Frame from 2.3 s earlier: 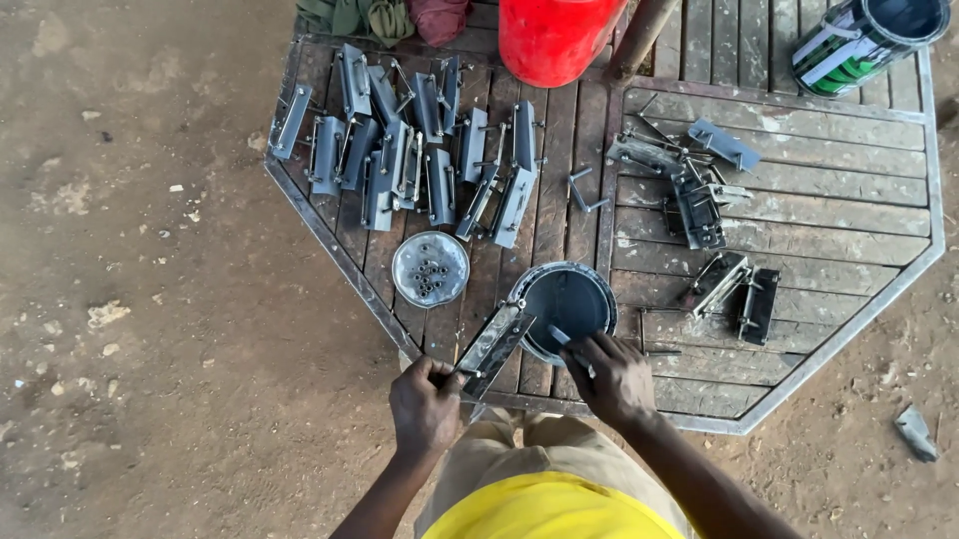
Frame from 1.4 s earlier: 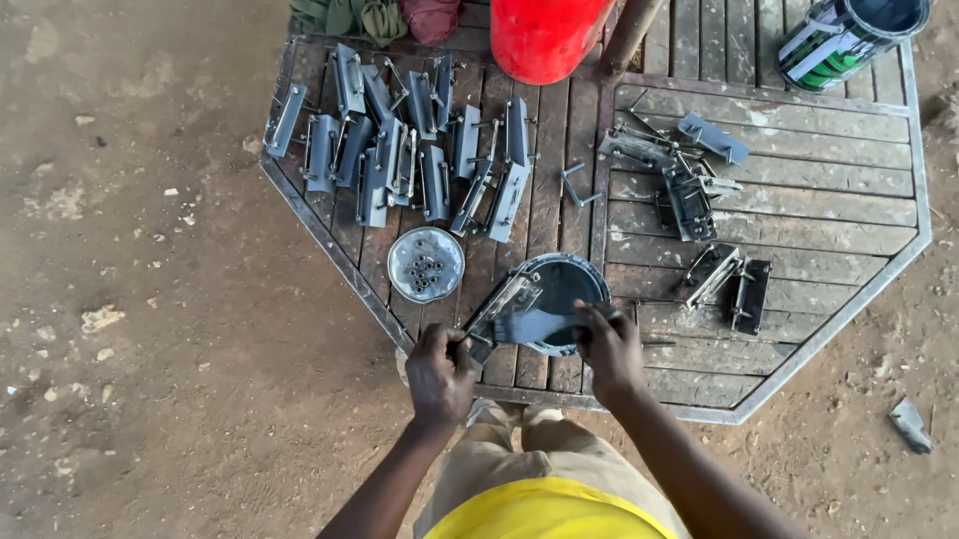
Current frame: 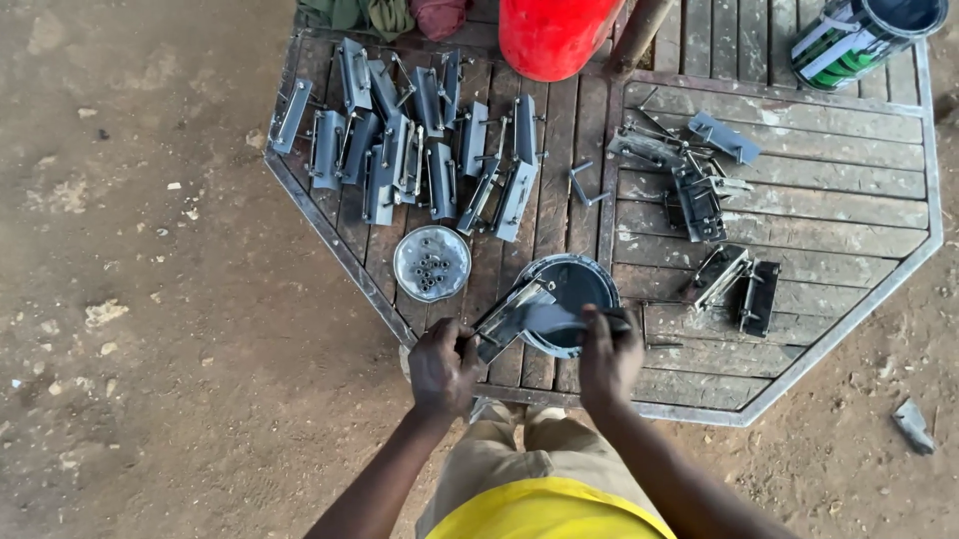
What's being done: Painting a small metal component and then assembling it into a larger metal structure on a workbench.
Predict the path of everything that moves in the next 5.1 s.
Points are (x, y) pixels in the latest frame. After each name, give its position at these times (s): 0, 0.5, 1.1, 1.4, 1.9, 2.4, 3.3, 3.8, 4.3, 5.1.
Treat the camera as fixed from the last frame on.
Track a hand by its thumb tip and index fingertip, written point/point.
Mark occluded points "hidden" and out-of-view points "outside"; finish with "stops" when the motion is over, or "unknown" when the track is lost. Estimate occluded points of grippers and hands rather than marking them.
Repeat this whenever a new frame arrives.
paintbrush: (569, 319) (568, 321) (607, 301) (555, 341) (558, 339) (520, 369) (536, 306) (536, 297) (608, 306) (568, 333)
right hand: (590, 308)/(592, 321) (589, 306)/(597, 321) (627, 288)/(635, 304) (567, 345)/(567, 345) (569, 338)/(575, 341) (527, 369)/(540, 371) (554, 307)/(552, 300) (544, 298)/(545, 295) (621, 301)/(624, 306) (567, 348)/(570, 342)

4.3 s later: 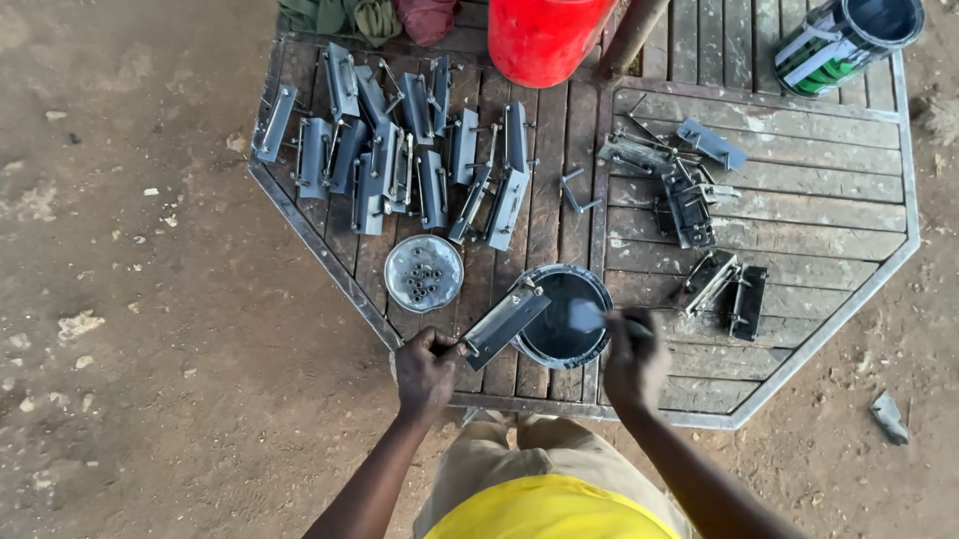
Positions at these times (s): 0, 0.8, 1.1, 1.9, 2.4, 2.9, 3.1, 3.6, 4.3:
paintbrush: (604, 319) (563, 346) (592, 334) (588, 316) (590, 294) (588, 295) (577, 317) (582, 316) (557, 294)
right hand: (617, 314)/(620, 319) (563, 361)/(566, 355) (613, 341)/(604, 353) (629, 306)/(630, 319) (629, 288)/(630, 303) (621, 282)/(621, 298) (614, 306)/(614, 321) (620, 303)/(621, 321) (564, 271)/(572, 281)

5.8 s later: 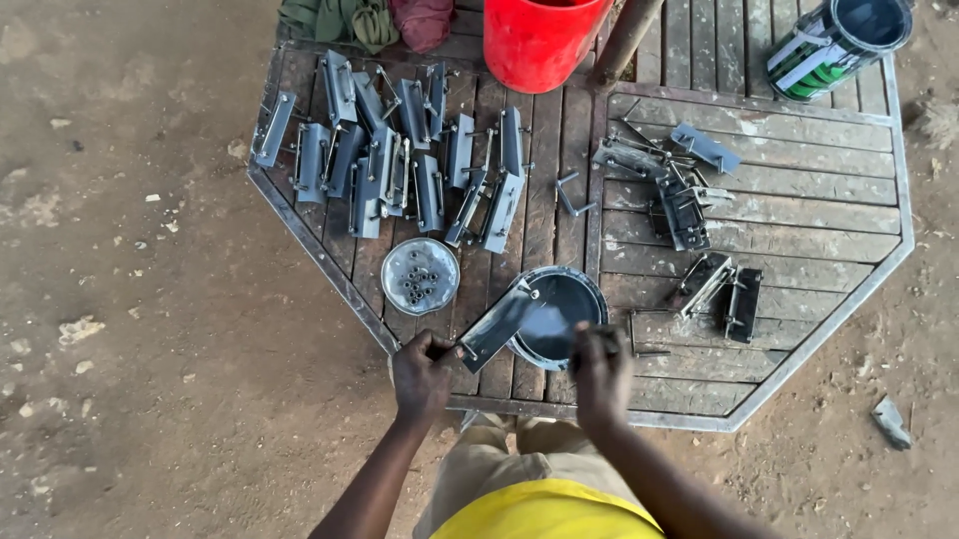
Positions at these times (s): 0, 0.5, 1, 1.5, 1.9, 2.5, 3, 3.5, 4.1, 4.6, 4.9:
paintbrush: (566, 328) (543, 311) (533, 317) (545, 330) (569, 326) (563, 327) (569, 335) (564, 340) (518, 354) (532, 369) (563, 338)
left hand: (462, 353)/(457, 351) (458, 344)/(455, 342) (459, 342)/(455, 338) (455, 342)/(451, 339) (458, 345)/(454, 342) (461, 347)/(456, 346) (459, 343)/(453, 353) (447, 351)/(460, 332) (458, 352)/(464, 343) (453, 353)/(463, 337) (453, 354)/(466, 345)
right hand: (584, 325)/(582, 339) (562, 321)/(562, 318) (556, 317)/(555, 316) (550, 333)/(551, 332) (586, 315)/(586, 324) (582, 313)/(580, 324) (584, 327)/(585, 337) (585, 333)/(587, 350) (527, 340)/(529, 350) (544, 365)/(549, 371) (562, 371)/(568, 366)

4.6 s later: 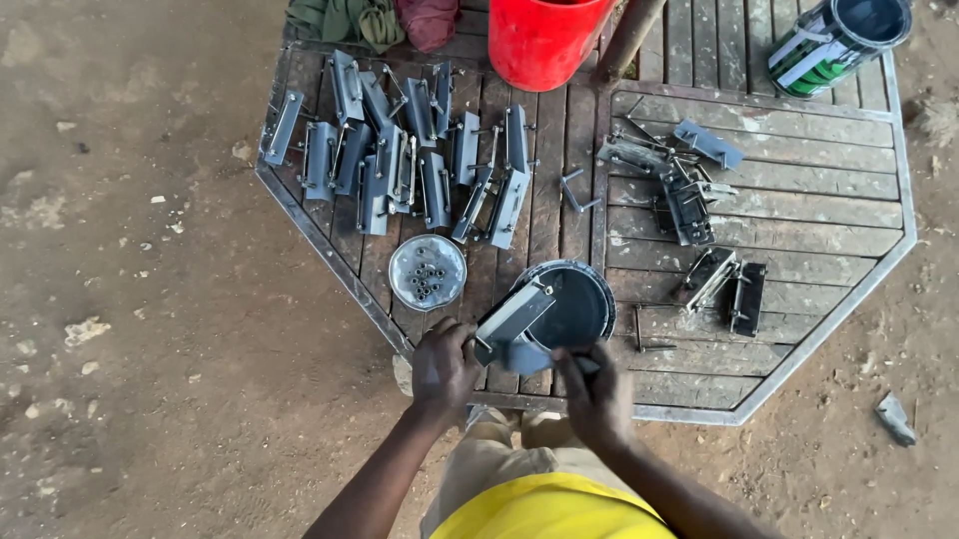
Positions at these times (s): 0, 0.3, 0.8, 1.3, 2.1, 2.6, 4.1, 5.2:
paintbrush: (545, 359) (577, 329) (577, 324) (587, 313) (618, 317) (519, 349) (552, 322) (632, 285)
left hand: (465, 346)/(476, 330) (465, 347)/(478, 338) (469, 345)/(475, 337) (472, 346)/(478, 337) (463, 342)/(475, 330) (468, 337)/(482, 337) (466, 339)/(456, 302) (471, 350)/(471, 332)
right hand: (558, 356)/(562, 362) (576, 361)/(582, 356) (581, 358)/(578, 354) (609, 299)/(612, 321) (649, 322)/(646, 329) (522, 372)/(529, 369) (563, 324)/(565, 326) (671, 339)/(658, 347)

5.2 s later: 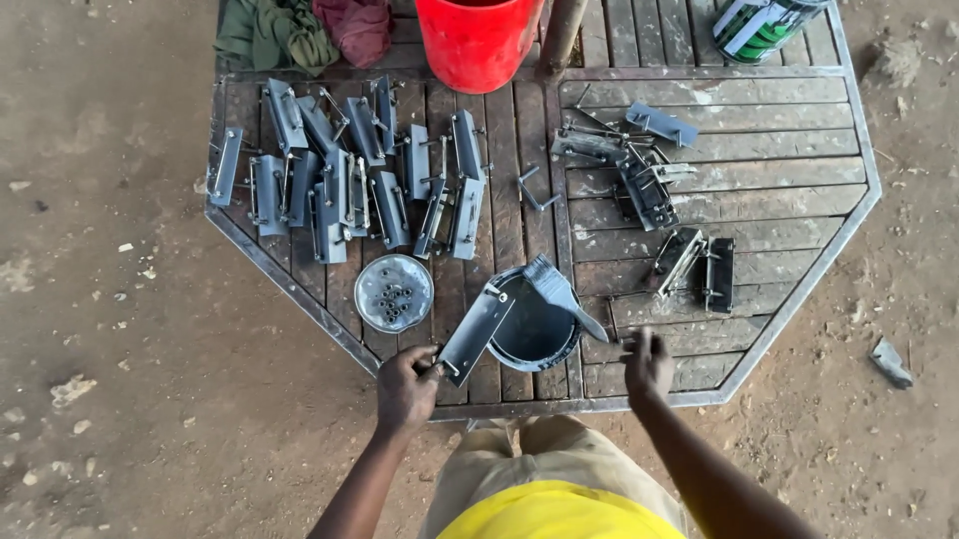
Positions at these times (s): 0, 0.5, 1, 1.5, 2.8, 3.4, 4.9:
grey metal angle bracket: (475, 332) (477, 331) (492, 321) (497, 299) (508, 305) (545, 338) (612, 401)
U-shaped metal bar with two bolts: (617, 319) (616, 316) (622, 316) (608, 311) (578, 329) (550, 349) (622, 437)
left hand: (440, 368)/(438, 350) (450, 385)/(452, 365) (464, 386)/(470, 359) (473, 369)/(476, 346) (479, 381)/(486, 352) (501, 409)/(502, 377) (549, 398)/(556, 399)
right hand: (642, 327)/(631, 336) (617, 325)/(617, 324) (615, 322)/(613, 325) (606, 353)/(605, 347) (575, 338)/(574, 336) (568, 359)/(548, 351) (571, 414)/(572, 427)

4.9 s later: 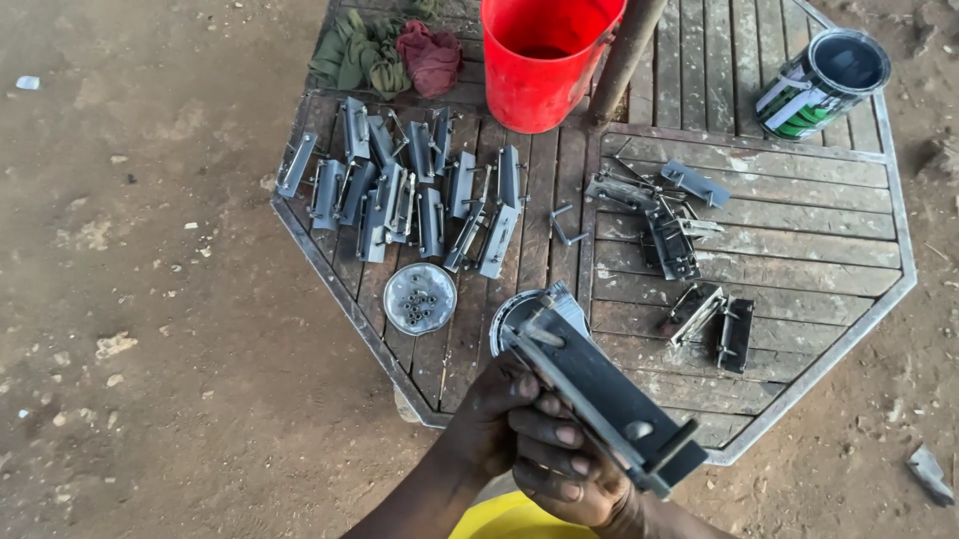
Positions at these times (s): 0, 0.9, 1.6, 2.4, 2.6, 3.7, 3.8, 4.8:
grey metal angle bracket: (599, 397) (459, 325) (420, 307) (403, 303) (390, 294) (388, 272) (386, 273) (409, 276)
paintbrush: (566, 304) (566, 304) (576, 308) (521, 309) (511, 340) (495, 272) (504, 264) (520, 244)
U-shaped metal bar with two bolts: (592, 392) (467, 333) (421, 312) (412, 311) (398, 304) (396, 288) (395, 289) (412, 291)
left hand: (543, 383)/(550, 389) (444, 348)/(428, 335) (404, 328)/(388, 295) (394, 332)/(371, 285) (375, 326)/(371, 271) (365, 303)/(375, 244) (365, 300)/(377, 244) (393, 314)/(400, 252)
right hand: (560, 404)/(559, 413) (592, 352)/(623, 341) (606, 330)/(607, 324) (544, 358)/(540, 353) (539, 378)/(534, 378) (581, 305)/(565, 311) (598, 301)/(590, 309) (618, 271)/(599, 280)

